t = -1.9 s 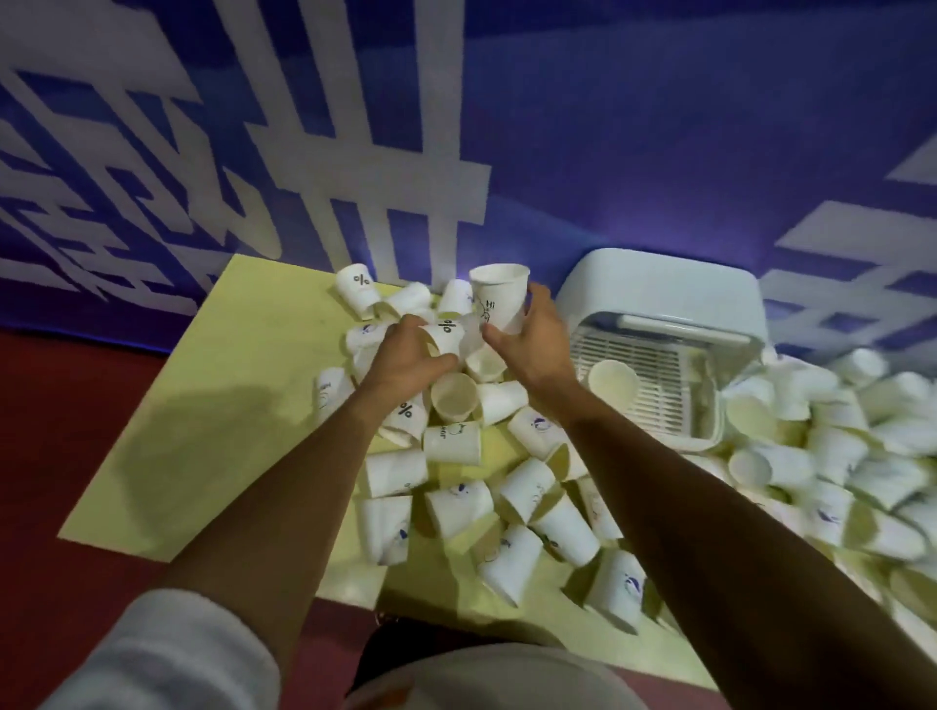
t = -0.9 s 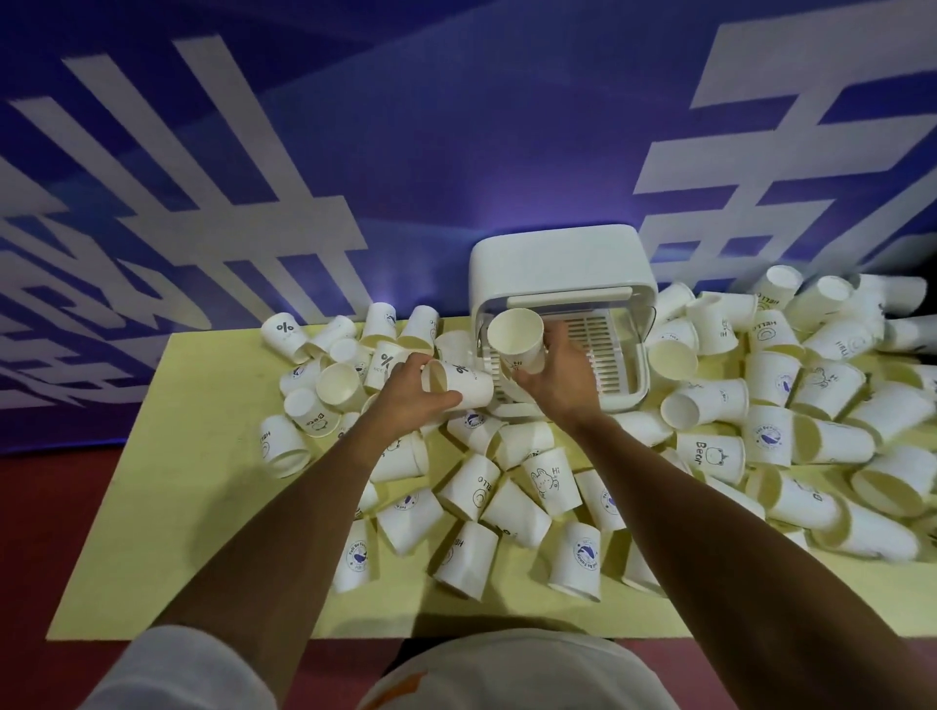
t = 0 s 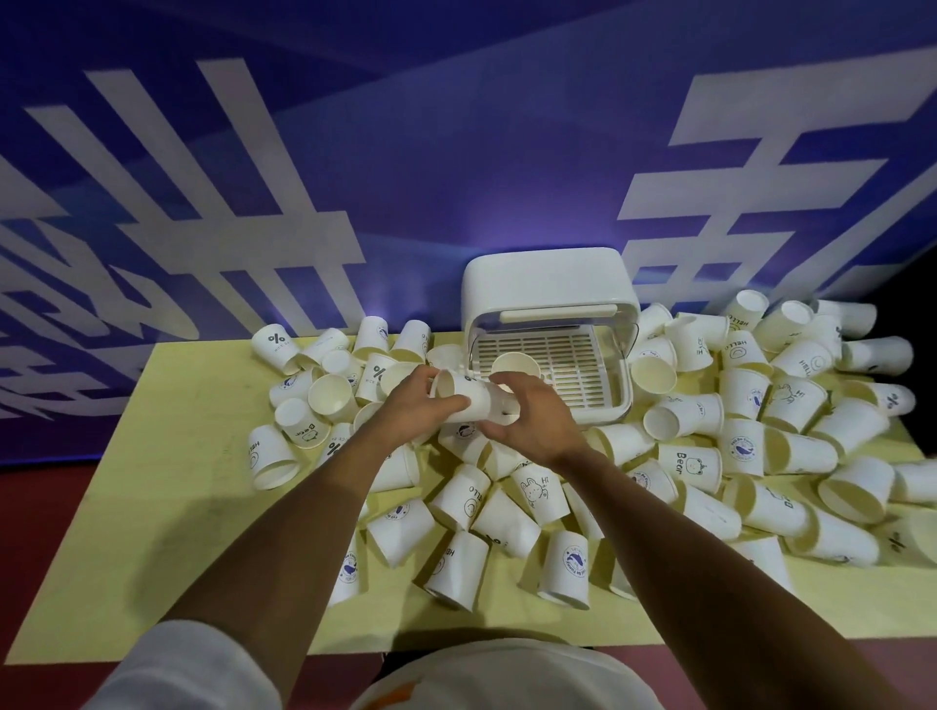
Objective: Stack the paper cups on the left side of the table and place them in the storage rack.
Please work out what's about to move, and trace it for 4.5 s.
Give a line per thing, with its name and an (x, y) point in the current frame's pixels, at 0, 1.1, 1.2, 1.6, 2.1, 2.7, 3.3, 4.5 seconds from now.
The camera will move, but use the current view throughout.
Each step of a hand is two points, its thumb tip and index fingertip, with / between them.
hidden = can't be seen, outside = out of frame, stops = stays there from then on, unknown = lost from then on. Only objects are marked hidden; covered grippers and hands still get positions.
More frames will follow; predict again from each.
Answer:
white paper cup with percent sign: (471, 398) (516, 365) (518, 371) (514, 373) (514, 373) (496, 333) stops
stack of white paper cups: (514, 375) (514, 375) (514, 375) (512, 386) (513, 383) (495, 340) stops
left hand: (466, 396)/(443, 373) (438, 405)/(426, 399) (438, 409)/(425, 403) (445, 421)/(430, 415) (447, 421)/(432, 414) (435, 414)/(424, 410) (416, 420)/(407, 416) (341, 560)/(310, 533)
right hand: (478, 424)/(492, 377) (501, 390)/(536, 346) (499, 392)/(540, 345) (501, 384)/(532, 353) (496, 398)/(532, 359) (477, 348)/(505, 339) (484, 384)/(516, 352) (334, 525)/(330, 484)

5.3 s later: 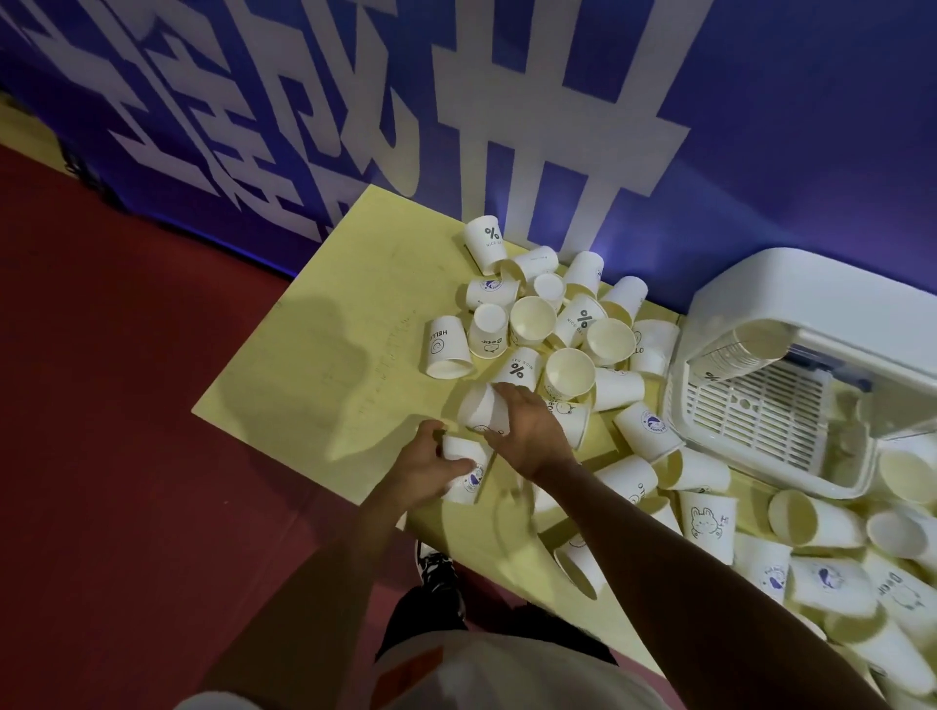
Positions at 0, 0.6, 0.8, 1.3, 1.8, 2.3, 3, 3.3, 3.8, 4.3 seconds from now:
white paper cup with round doodle: (485, 410) (646, 377) (728, 389) (752, 390) (726, 397) (758, 406) hidden hidden hidden hidden
white paper cup with blue logo: (464, 470) (548, 421) (598, 427) (622, 409) (625, 405) (658, 407) (742, 389) (727, 385) (722, 400) (722, 400)
left hand: (473, 466)/(446, 428) (574, 430)/(553, 399) (634, 444)/(605, 401) (657, 437)/(625, 384) (656, 434)/(638, 391) (701, 438)/(681, 390) (701, 446)/(679, 395) (641, 429)/(620, 389) (605, 413)/(579, 378) (496, 376)/(467, 354)
right hand: (487, 436)/(498, 394) (627, 386)/(679, 351) (698, 403)/(761, 370) (728, 408)/(781, 378) (709, 417)/(754, 390) (739, 411)/(756, 393) (759, 396)/(796, 376) (734, 396)/(781, 372) (679, 383)/(704, 360) (534, 360)/(550, 325)

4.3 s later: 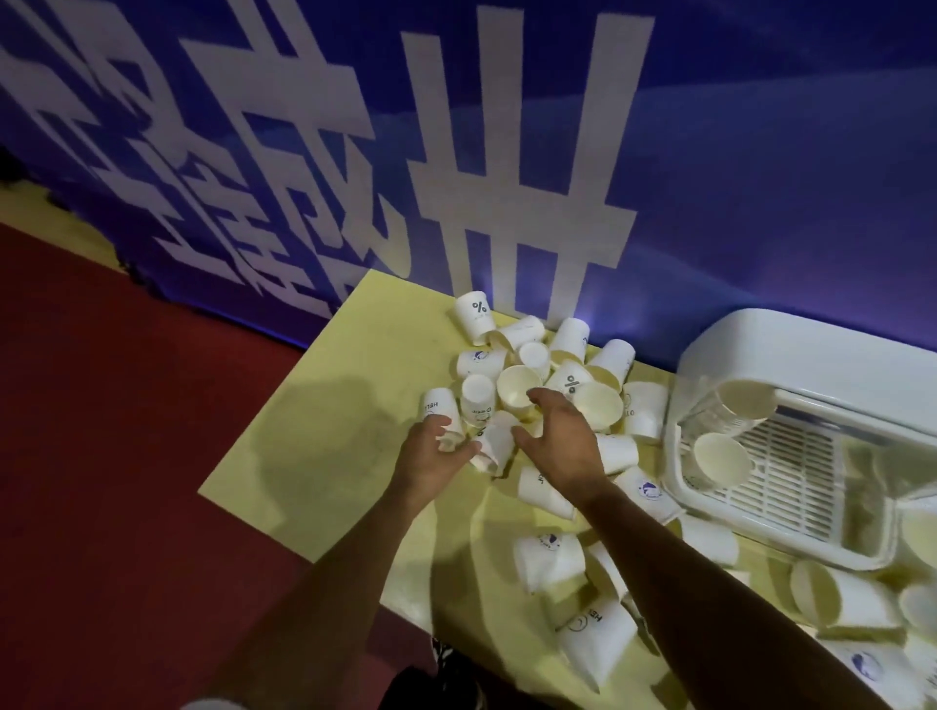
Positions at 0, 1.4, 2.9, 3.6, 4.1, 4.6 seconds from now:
white HELLO paper cup: (442, 414) (450, 390) (632, 465) (681, 472) (749, 443) (738, 450)
white Bear paper cup: (477, 398) (514, 360) (736, 449) (749, 460) hidden hidden
left hand: (479, 448)/(453, 426) (457, 400)/(438, 382) (649, 480)/(613, 434) (704, 476)/(669, 436) (669, 469)/(638, 451) (619, 479)/(605, 470)
right hand: (514, 430)/(530, 394) (516, 382)/(543, 357) (711, 469)/(756, 440) (685, 509)/(712, 459) (735, 472)/(781, 446) (713, 471)/(764, 445)

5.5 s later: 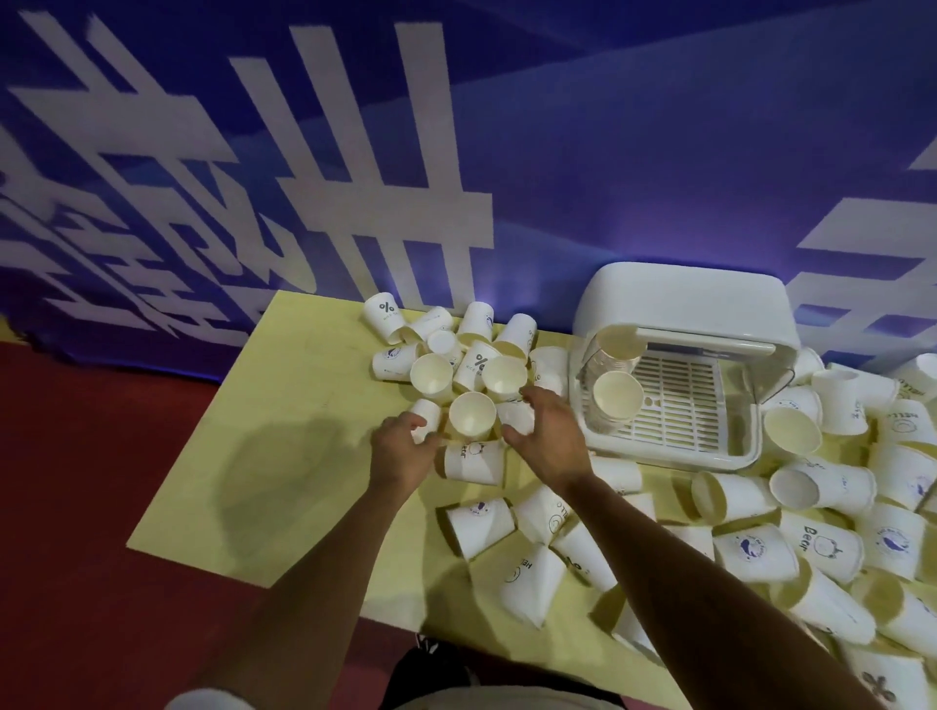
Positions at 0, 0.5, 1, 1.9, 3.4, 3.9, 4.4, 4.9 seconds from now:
white paper cup with percent sign: (423, 419) (412, 425) (416, 422) (451, 401) (550, 419) (579, 405) (632, 372) (623, 391)
white paper cup: (471, 416) (466, 413) (463, 409) (547, 370) (617, 399) (627, 392) hidden hidden
left hand: (433, 439)/(424, 428) (414, 451)/(381, 428) (424, 444)/(388, 429) (452, 397)/(418, 380) (555, 421)/(524, 392) (597, 401)/(562, 379) (573, 399)/(554, 397) (542, 419)/(532, 411)
right hand: (504, 427)/(521, 393) (458, 444)/(479, 402) (453, 432)/(477, 389) (525, 383)/(570, 346) (603, 418)/(635, 384) (578, 437)/(598, 390) (613, 391)/(654, 363) (606, 413)/(653, 376)

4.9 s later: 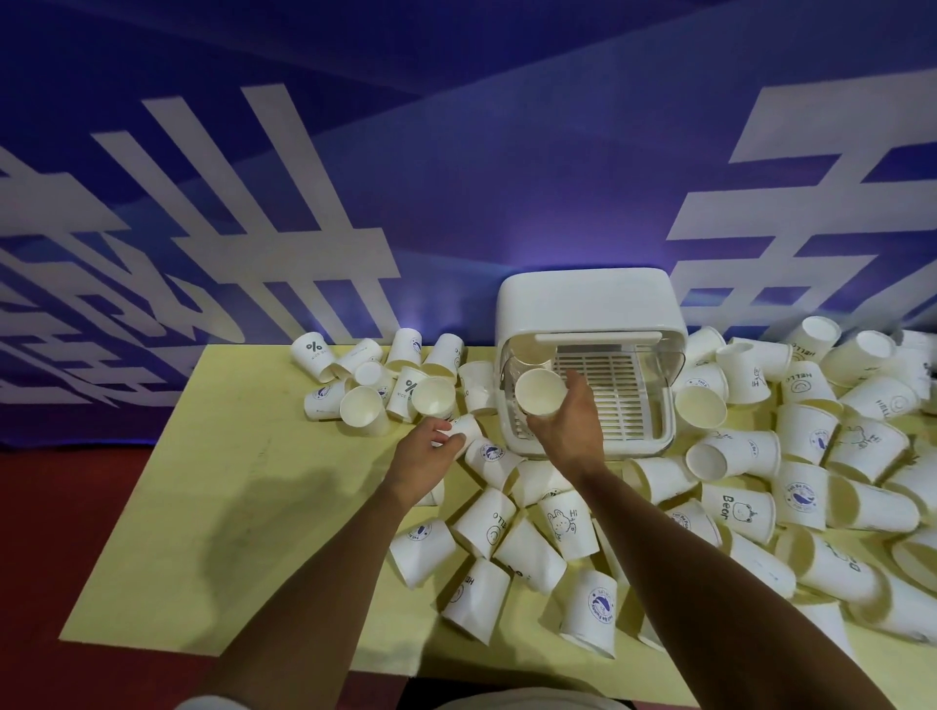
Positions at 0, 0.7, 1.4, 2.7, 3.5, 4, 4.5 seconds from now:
white paper cup: (363, 408) (363, 408) (363, 408) (381, 390) (540, 392) stops
white paper cup with blue logo: (324, 401) (324, 401) (324, 401) (342, 411) (465, 420) (481, 423) (517, 421)
left hand: (462, 436)/(454, 428) (428, 448)/(420, 441) (330, 431)/(320, 429) (355, 424)/(325, 405) (473, 435)/(456, 403) (490, 430)/(471, 409) (528, 435)/(511, 401)
right hand: (524, 419)/(563, 377) (475, 428)/(492, 392) (363, 435)/(381, 397) (373, 405)/(399, 367) (524, 410)/(557, 370) (523, 396)/(540, 378) (517, 413)/(540, 387)

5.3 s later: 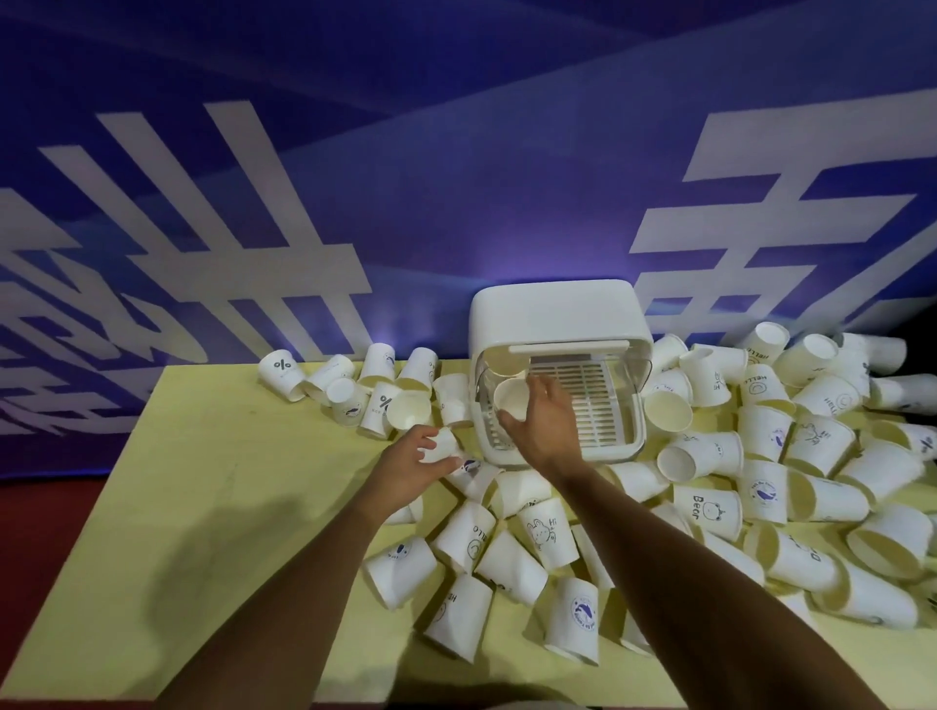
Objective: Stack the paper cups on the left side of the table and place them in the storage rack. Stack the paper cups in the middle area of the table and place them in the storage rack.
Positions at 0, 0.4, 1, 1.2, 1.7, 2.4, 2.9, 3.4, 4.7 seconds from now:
white paper cup with percent sign: (283, 375) (283, 375) (283, 375) (283, 375) (283, 375) (278, 372) (279, 374) (276, 397) (456, 423)
white paper cup: (328, 376) (328, 376) (328, 376) (328, 376) (328, 376) (328, 376) (321, 387) (311, 371) (521, 388)
left hand: (461, 460)/(441, 433) (448, 466)/(427, 441) (428, 461)/(407, 436) (396, 457)/(376, 436) (314, 440)/(293, 430) (278, 380)/(254, 376) (286, 378)/(253, 378) (276, 405)/(274, 398) (460, 435)/(451, 424)
right hand: (499, 413)/(528, 380) (499, 421)/(523, 392) (457, 423)/(469, 398) (428, 420)/(442, 394) (343, 415)/(357, 388) (302, 399)/(309, 365) (299, 387)/(317, 358) (289, 357)/(320, 351) (509, 416)/(533, 376)

